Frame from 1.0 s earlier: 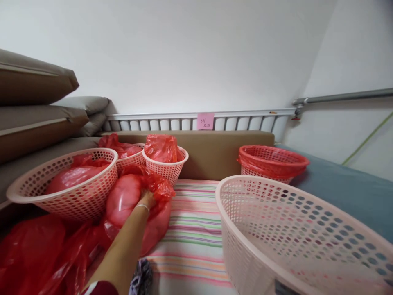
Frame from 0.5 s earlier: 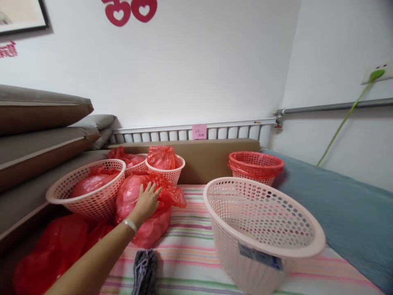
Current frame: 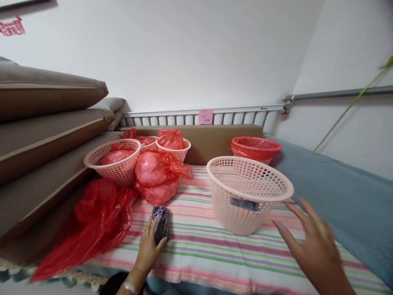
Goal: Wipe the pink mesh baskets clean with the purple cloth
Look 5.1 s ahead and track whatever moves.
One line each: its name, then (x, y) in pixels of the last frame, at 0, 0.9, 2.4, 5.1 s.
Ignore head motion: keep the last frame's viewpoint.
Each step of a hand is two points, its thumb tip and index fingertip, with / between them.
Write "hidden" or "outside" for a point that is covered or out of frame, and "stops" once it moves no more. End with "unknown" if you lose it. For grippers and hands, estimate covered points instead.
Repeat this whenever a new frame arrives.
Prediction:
empty pink mesh basket: (246, 195) (261, 224) (205, 226) (182, 231)
purple cloth: (161, 224) hidden (188, 290) (177, 261)
right hand: (278, 221)/(285, 202) (253, 288)/(248, 278) outside/(210, 281) (180, 264)/(180, 249)

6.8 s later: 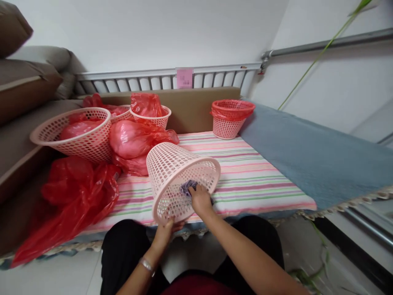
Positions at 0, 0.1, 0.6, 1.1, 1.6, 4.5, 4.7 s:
empty pink mesh basket: (180, 180) (179, 181) (169, 185) (170, 186) (169, 185) hidden (169, 188)
purple cloth: (190, 188) (182, 194) (175, 200) (160, 211) (180, 194) (164, 213) (161, 215)
left hand: (176, 211)/(168, 206) (175, 212)/(167, 207) (158, 224)/(155, 216) (166, 223)/(163, 215) (158, 222)/(153, 212) unknown
right hand: (194, 194)/(191, 193) (186, 199)/(184, 196) (181, 202)/(178, 200) (165, 218)/(164, 210) (186, 197)/(183, 196) (172, 218)/(170, 210) (167, 226)/(164, 215)

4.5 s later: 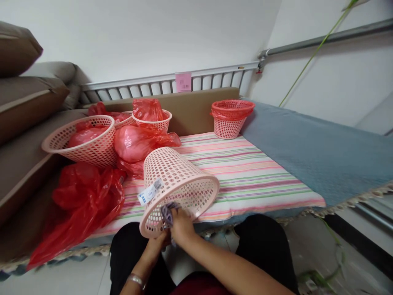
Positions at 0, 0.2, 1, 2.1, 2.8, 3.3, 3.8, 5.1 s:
purple cloth: (169, 215) (167, 216) (166, 217) (170, 215) (173, 211) (185, 203) (171, 217) (169, 217)
right hand: (178, 219)/(175, 212) (173, 227)/(169, 217) (173, 227)/(170, 217) (179, 217)/(175, 214) (180, 219)/(176, 211) (191, 212)/(188, 203) (177, 226)/(173, 211) (173, 223)/(171, 211)

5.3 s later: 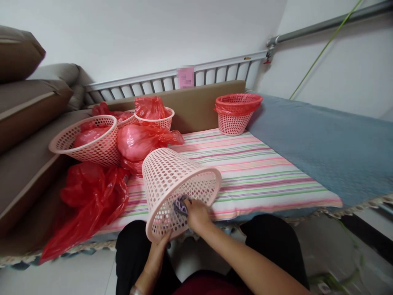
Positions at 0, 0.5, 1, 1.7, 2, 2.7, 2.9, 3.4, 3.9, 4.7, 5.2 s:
empty pink mesh basket: (179, 188) (177, 190) (177, 190) (176, 191) (174, 192) (176, 189) (177, 189) (219, 204) (206, 194) (198, 168) (198, 170)
purple cloth: (181, 206) (169, 217) (186, 202) (168, 220) (186, 204) (173, 214) (187, 204) (193, 207) (196, 184) (199, 165) (181, 184)
right hand: (191, 213)/(186, 203) (177, 227)/(174, 215) (193, 207)/(189, 204) (175, 230)/(171, 217) (194, 208)/(190, 205) (181, 222)/(177, 212) (192, 211)/(188, 197) (199, 217)/(193, 199) unknown

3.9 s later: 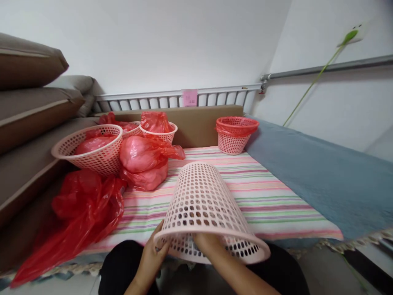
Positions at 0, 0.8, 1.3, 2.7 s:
empty pink mesh basket: (206, 215) (198, 186) stops
purple cloth: (195, 203) (198, 183) (180, 202) (195, 182)
left hand: (171, 241)/(169, 228) (173, 191)/(176, 196) (172, 192)/(174, 199) (170, 192)/(175, 188)

